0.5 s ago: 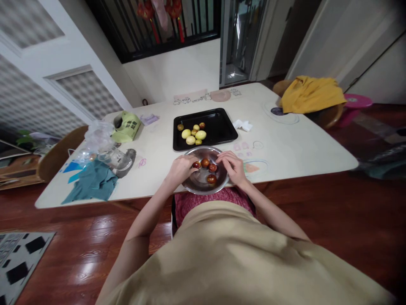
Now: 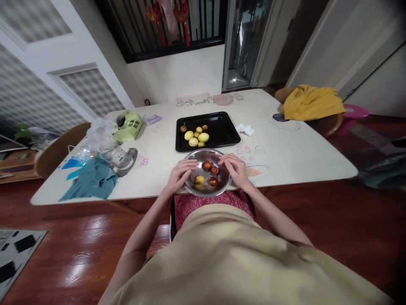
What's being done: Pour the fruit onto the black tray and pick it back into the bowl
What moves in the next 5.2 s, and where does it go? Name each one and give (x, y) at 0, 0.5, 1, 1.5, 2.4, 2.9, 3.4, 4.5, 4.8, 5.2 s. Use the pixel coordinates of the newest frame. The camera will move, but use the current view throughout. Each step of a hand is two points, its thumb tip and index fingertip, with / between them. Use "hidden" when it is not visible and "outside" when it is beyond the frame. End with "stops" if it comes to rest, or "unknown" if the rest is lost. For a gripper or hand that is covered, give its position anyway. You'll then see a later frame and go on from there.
mottled red jujube: (205, 128) (205, 128) (207, 128) (212, 157) (207, 172) stops
brown and yellow jujube: (196, 135) (196, 135) (196, 135) (196, 135) (196, 135) (196, 135) (196, 134) (199, 161) (199, 164) (201, 165)
left hand: (192, 171)/(200, 170) (192, 170)/(204, 169) (192, 171)/(203, 170) (192, 171)/(203, 171) (191, 171)/(203, 171) (190, 159)/(196, 157) (196, 134)/(201, 133) (203, 167)/(202, 160) (200, 170)/(202, 164) (200, 169)/(204, 165)
right hand: (225, 160)/(219, 167) (212, 132)/(206, 127) (209, 133)/(205, 130) (212, 162)/(207, 156) (214, 166)/(212, 167) (226, 168)/(220, 174) stops

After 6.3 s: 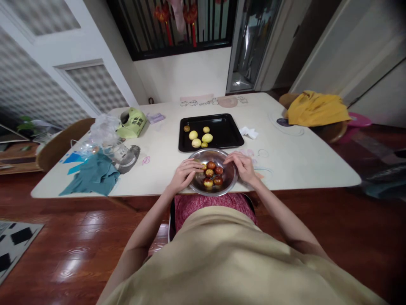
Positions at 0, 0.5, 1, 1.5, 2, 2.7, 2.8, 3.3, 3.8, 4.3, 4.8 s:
yellow-green jujube: (206, 130) (206, 129) (216, 131) (217, 141) (200, 173) (202, 176) stops
brown-green jujube with stem: (187, 128) (187, 128) (187, 128) (187, 128) (187, 128) (187, 128) (187, 128) (187, 128) (187, 128) (185, 127) (200, 149)
left hand: (195, 171)/(205, 173) (196, 171)/(205, 173) (196, 171)/(205, 173) (194, 171)/(205, 172) (187, 171)/(197, 173) (191, 173)/(198, 177) (191, 173)/(200, 177) (182, 150)/(184, 141) (185, 133)/(189, 123) (187, 130)/(189, 125) (203, 154)/(205, 145)
right hand: (233, 156)/(224, 165) (212, 132)/(203, 129) (216, 135)/(213, 135) (217, 145)/(213, 140) (202, 176)/(198, 174) (217, 170)/(213, 169) (224, 172)/(219, 170) (229, 175)/(219, 172) stops

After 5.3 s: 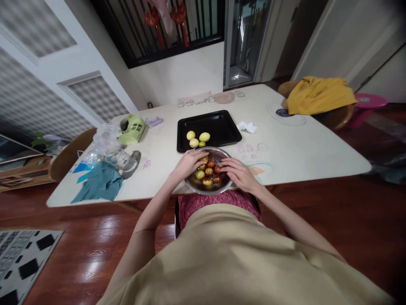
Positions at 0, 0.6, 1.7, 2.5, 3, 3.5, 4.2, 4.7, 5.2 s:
small green jujube: (202, 144) (202, 144) (202, 144) (208, 136) (219, 163) stops
left hand: (206, 162)/(209, 155) (203, 162)/(207, 162) (191, 169)/(203, 168) (191, 169)/(203, 170) (191, 169)/(203, 170) (191, 169)/(203, 170) (191, 169)/(202, 169) (196, 145)/(201, 141) (201, 142)/(204, 139)
right hand: (226, 173)/(218, 173) (226, 173)/(219, 173) (201, 145)/(199, 146) (208, 141)/(204, 137) (220, 166)/(214, 164) (221, 166)/(214, 166) (227, 169)/(219, 171) stops

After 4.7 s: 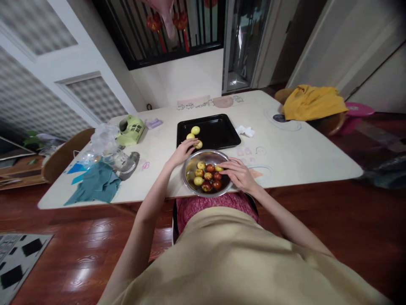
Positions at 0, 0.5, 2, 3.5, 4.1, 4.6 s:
yellow passion fruit: (199, 144) (199, 144) (204, 169) stops
left hand: (196, 147)/(201, 143) (201, 145)/(204, 141) (204, 174)/(210, 164) (195, 171)/(203, 167) (195, 171)/(203, 168) (188, 150)/(192, 146)

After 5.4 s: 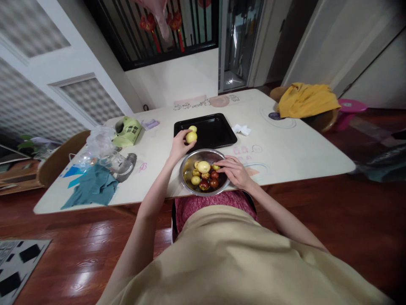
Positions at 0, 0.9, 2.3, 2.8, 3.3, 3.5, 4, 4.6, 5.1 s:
yellow passion fruit: (191, 137) (215, 167) stops
yellow passion fruit: (193, 129) (193, 129) (193, 130) (194, 131) (196, 155) (202, 172) (206, 178) stops
left hand: (195, 142)/(193, 133) (211, 174)/(215, 161) (196, 134)/(198, 126) (193, 136)/(197, 129) (199, 161)/(199, 149) (203, 178)/(208, 167) (205, 184)/(213, 174) (192, 172)/(195, 163) (183, 167)/(192, 162)
right hand: (224, 170)/(216, 174) (213, 172)/(215, 162) (229, 158)/(222, 156) (229, 158)/(221, 158) stops

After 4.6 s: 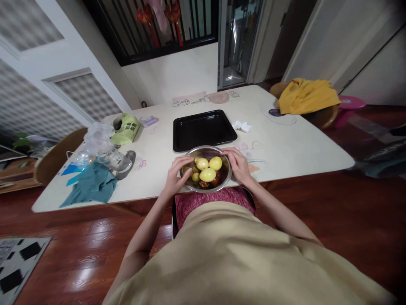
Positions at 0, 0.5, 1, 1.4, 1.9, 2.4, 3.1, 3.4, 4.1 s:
steel bowl: (207, 169) (207, 169) (207, 169) (207, 169) (207, 169) (206, 130) (200, 122) (203, 121) (212, 117)
yellow passion fruit: (202, 164) (202, 164) (202, 164) (202, 164) (202, 164) (202, 127) hidden hidden (184, 135)
yellow passion fruit: (216, 163) (216, 163) (216, 163) (216, 163) (216, 164) (215, 125) hidden hidden hidden
yellow passion fruit: (207, 175) (207, 175) (207, 175) (207, 175) (208, 175) (205, 134) (196, 132) (197, 134) hidden
left hand: (192, 169)/(195, 160) (183, 164)/(192, 159) (183, 164)/(193, 160) (183, 164)/(193, 160) (191, 172)/(196, 161) (208, 139)/(204, 124) (205, 137)/(194, 122) (206, 138)/(195, 123) (209, 140)/(199, 125)
right hand: (230, 154)/(220, 157) (229, 154)/(220, 157) (230, 154)/(220, 156) (229, 154)/(220, 156) (222, 165)/(220, 168) (218, 127)/(217, 133) (207, 113)/(208, 119) (209, 111)/(209, 112) (213, 107)/(214, 103)

